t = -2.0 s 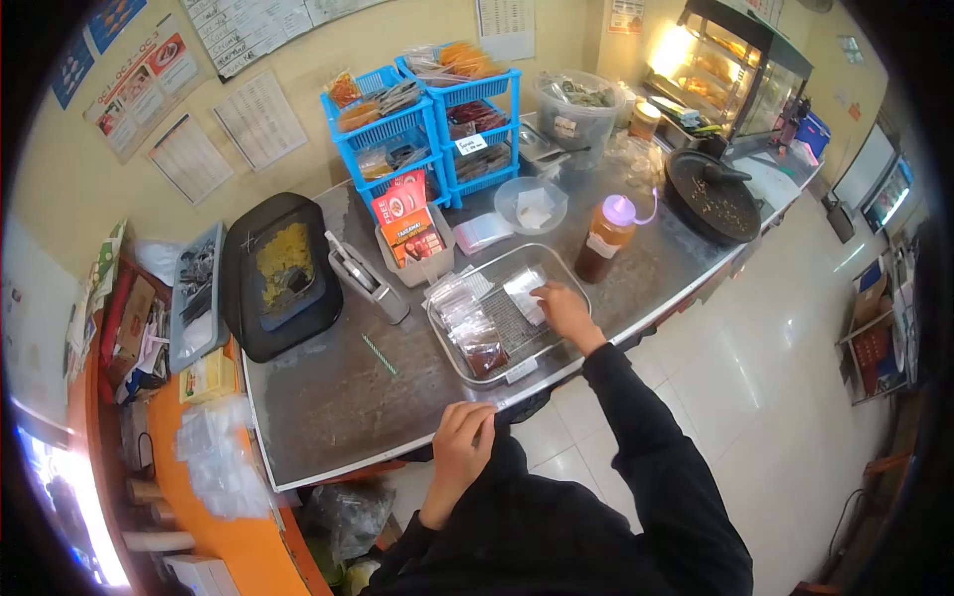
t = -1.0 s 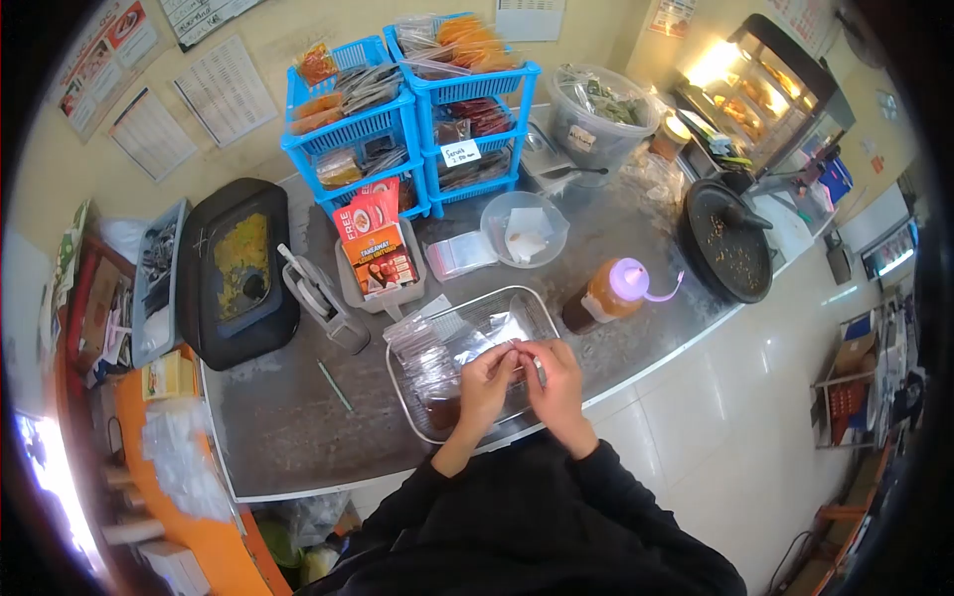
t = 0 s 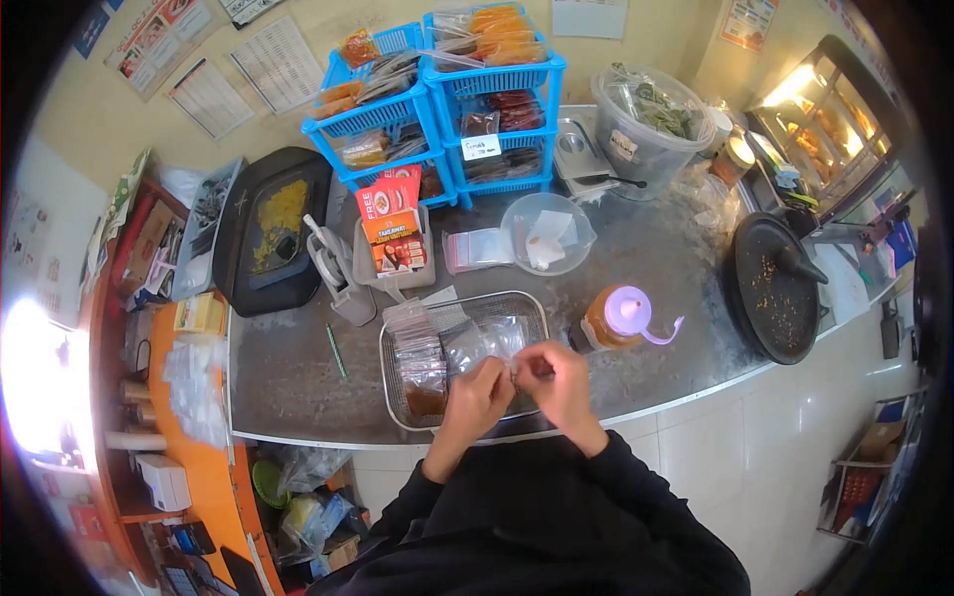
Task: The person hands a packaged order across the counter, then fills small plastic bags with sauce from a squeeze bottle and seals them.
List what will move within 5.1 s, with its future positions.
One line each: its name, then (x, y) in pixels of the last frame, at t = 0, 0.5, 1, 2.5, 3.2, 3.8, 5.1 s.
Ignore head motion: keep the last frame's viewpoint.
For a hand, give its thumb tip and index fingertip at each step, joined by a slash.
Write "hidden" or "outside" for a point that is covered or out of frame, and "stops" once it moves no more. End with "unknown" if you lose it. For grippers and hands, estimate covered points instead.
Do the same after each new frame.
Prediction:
sauce squeeze bottle with purple cap: (611, 319) (611, 319) (611, 319) (604, 291) (597, 323) (605, 326) (605, 326)
small clear zip bag: (496, 359) (519, 373) (508, 368) (493, 355) (512, 357) (491, 350) (459, 362)
left hand: (511, 372)/(503, 375) (540, 395)/(534, 345) (528, 379)/(514, 342) (513, 368)/(497, 323) (525, 363)/(505, 316) (501, 348)/(470, 319) (442, 336)/(442, 329)
right hand: (518, 364)/(521, 355) (534, 386)/(531, 374) (591, 354)/(647, 338) (617, 297)/(590, 286) (577, 350)/(617, 305) (558, 400)/(585, 375) (457, 335)/(455, 329)

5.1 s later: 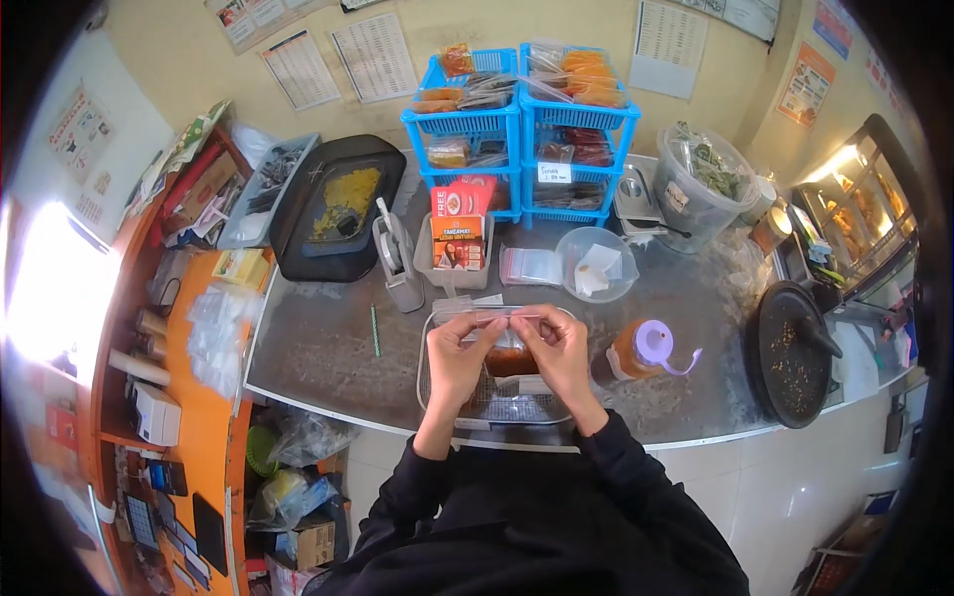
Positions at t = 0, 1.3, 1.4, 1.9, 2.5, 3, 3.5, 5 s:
sauce squeeze bottle with purple cap: (635, 350) (635, 350) (635, 350) (635, 350) (635, 350) (635, 350) (635, 350) (642, 317)
small clear zip bag: (510, 347) (455, 377) stops
small clear zip bag: hidden (512, 348) (515, 347) (526, 349) (543, 359) (550, 362) (558, 389) (537, 363)
left hand: (500, 322)/(500, 316) (449, 373)/(454, 351) (451, 371)/(456, 349) (518, 371)/(524, 370) (538, 378)/(534, 376) (563, 383)/(555, 332) (558, 410)/(568, 378) (559, 377)/(549, 343)
right hand: (515, 321)/(514, 316) (525, 361)/(533, 336) (528, 360)/(535, 334) (541, 363)/(564, 340) (548, 384)/(546, 372) (567, 378)/(568, 366) (583, 412)/(601, 387) (649, 331)/(621, 314)

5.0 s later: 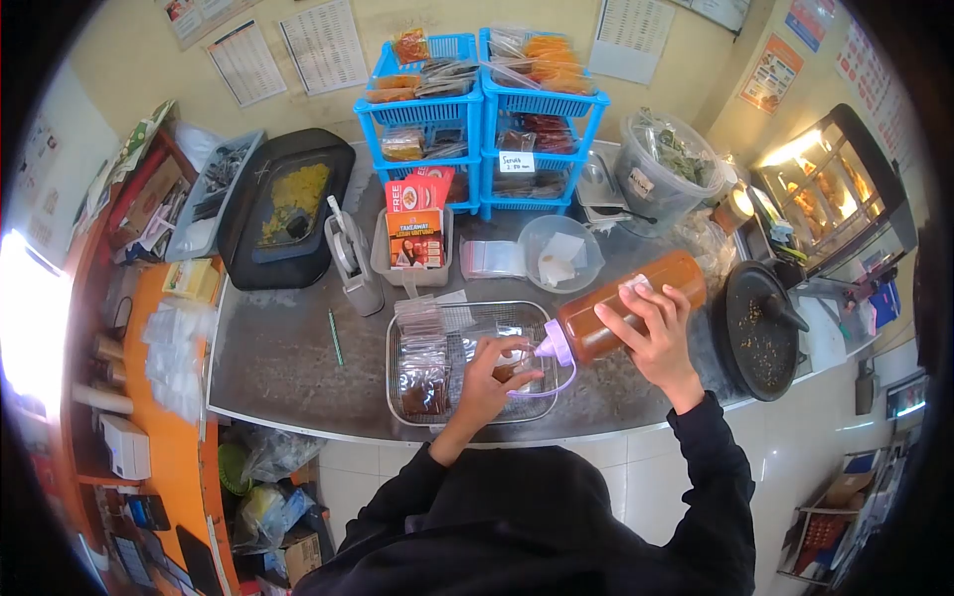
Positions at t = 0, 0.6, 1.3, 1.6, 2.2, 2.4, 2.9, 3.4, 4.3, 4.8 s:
sauce squeeze bottle with purple cap: (622, 311) (593, 344) (617, 348) stops
small clear zip bag: (514, 364) (524, 357) (541, 356) (540, 350) (539, 373) (532, 404) (448, 411) (426, 387) stops
left hand: (538, 376)/(526, 343) (543, 371)/(532, 335) (556, 356)/(530, 324) (534, 344)/(533, 324) (531, 353)/(525, 339) (524, 395)/(518, 385) (432, 397)/(437, 394) (418, 378)/(417, 355) (418, 379)/(424, 370) (416, 388)/(423, 376)
right hand: (629, 325)/(602, 310) (594, 369)/(618, 321) (550, 387)/(573, 365) (561, 361)/(559, 353) (544, 352)/(538, 344) (540, 390)/(538, 383) (462, 399)/(452, 393) (436, 370)/(447, 345) (433, 351)/(436, 317) (432, 353)/(427, 336)

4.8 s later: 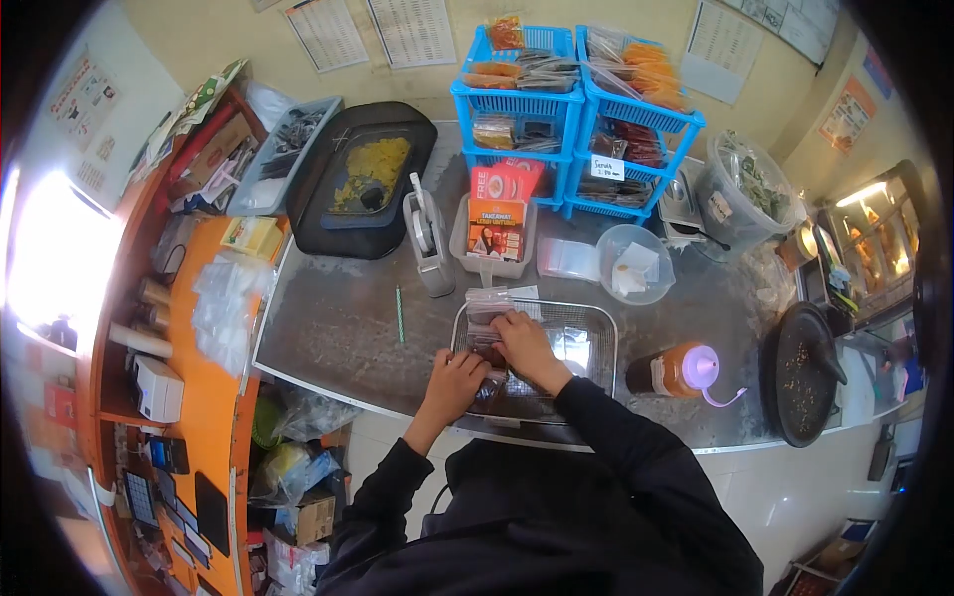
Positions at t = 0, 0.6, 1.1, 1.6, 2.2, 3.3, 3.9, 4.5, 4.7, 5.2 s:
small clear zip bag: hidden hidden hidden (570, 348) (558, 361) (581, 372) (582, 363) (615, 399) (604, 396) (617, 389)
left hand: (478, 378)/(487, 367) (477, 375)/(485, 363) (482, 358)/(484, 336) (493, 384)/(506, 366) (546, 375)/(550, 372) (579, 368)/(578, 370) (588, 381)/(580, 380) (609, 411)/(627, 378) (610, 406)/(623, 379) (620, 396)/(635, 377)
right hand: (498, 345)/(496, 328) (492, 333)/(493, 326) (548, 350)/(547, 336) (559, 358)/(555, 351) (567, 361)/(561, 350) (586, 376)/(588, 359) (599, 366)/(603, 358) (624, 409)/(622, 393) (627, 426)/(628, 413) (636, 412)/(629, 396)

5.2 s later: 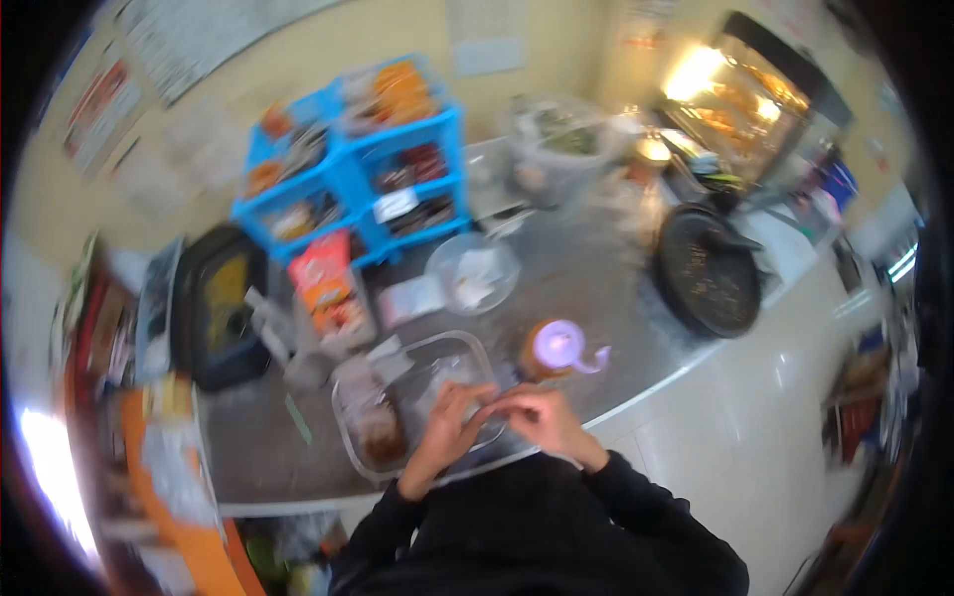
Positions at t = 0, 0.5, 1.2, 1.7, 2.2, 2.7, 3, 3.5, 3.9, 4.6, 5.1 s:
sauce squeeze bottle with purple cap: (549, 352) (549, 352) (540, 340) (534, 329) (521, 319) (529, 319) (525, 346) (549, 344) stops
small clear zip bag: (480, 405) (501, 412) (467, 386) (438, 390) (437, 392) (438, 391) (444, 386) (456, 379) (460, 389) (398, 375) (387, 409)
left hand: (489, 409)/(491, 388) (502, 418)/(516, 392) (487, 387)/(471, 357) (460, 399)/(436, 373) (458, 399)/(435, 373) (461, 396)/(438, 370) (467, 393)/(444, 365) (460, 375)/(446, 354) (466, 388)/(439, 368) (376, 369)/(384, 360) (365, 398)/(366, 389)
right hand: (512, 417)/(494, 407) (523, 421)/(525, 407) (526, 368)/(559, 329) (541, 350)/(516, 320) (537, 324)/(497, 324) (544, 325)/(504, 320) (542, 365)/(521, 324) (523, 376)/(560, 338) (471, 411)/(480, 385) (401, 366)/(394, 354) (377, 396)/(374, 387)

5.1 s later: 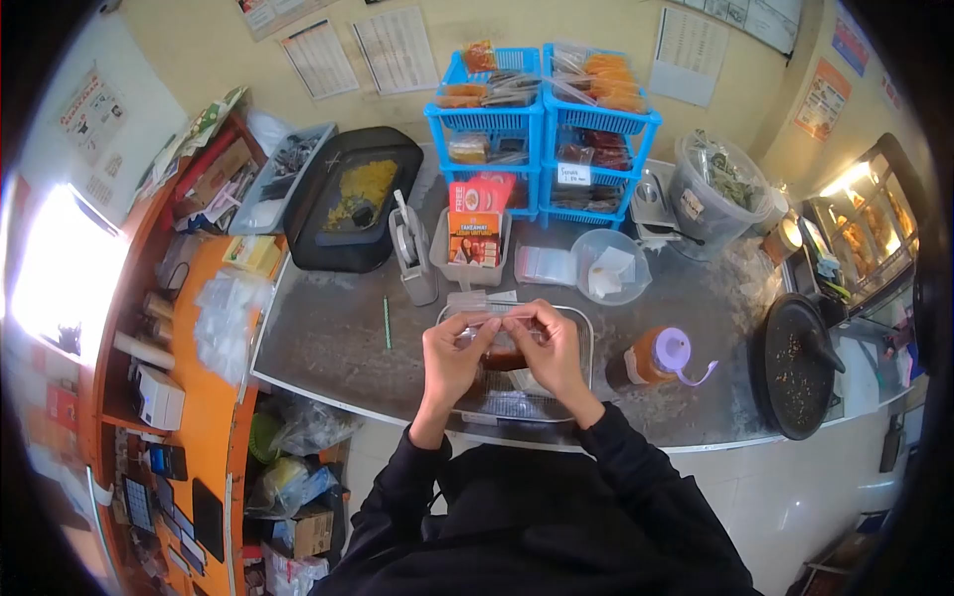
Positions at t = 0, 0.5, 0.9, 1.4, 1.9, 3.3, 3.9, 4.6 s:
sauce squeeze bottle with purple cap: (651, 356) (651, 356) (651, 356) (651, 356) (651, 356) (653, 357) (661, 311) (657, 309)
small clear zip bag: (502, 343) (464, 380) stops
small clear zip bag: hidden (543, 357) (536, 360) (517, 361) (524, 365) (563, 371) (553, 354) (551, 353)
left hand: (492, 322)/(496, 315) (454, 373)/(460, 371) (460, 364)/(459, 362) (503, 370)/(503, 365) (527, 371)/(528, 371) (580, 392)/(573, 360) (574, 368)/(557, 334) (573, 363)/(558, 333)
right hand: (507, 324)/(506, 315) (484, 375)/(482, 366) (525, 375)/(529, 366) (529, 366)/(532, 354) (530, 380)/(529, 364) (623, 370)/(662, 355) (671, 325)/(649, 301) (667, 319)/(640, 299)

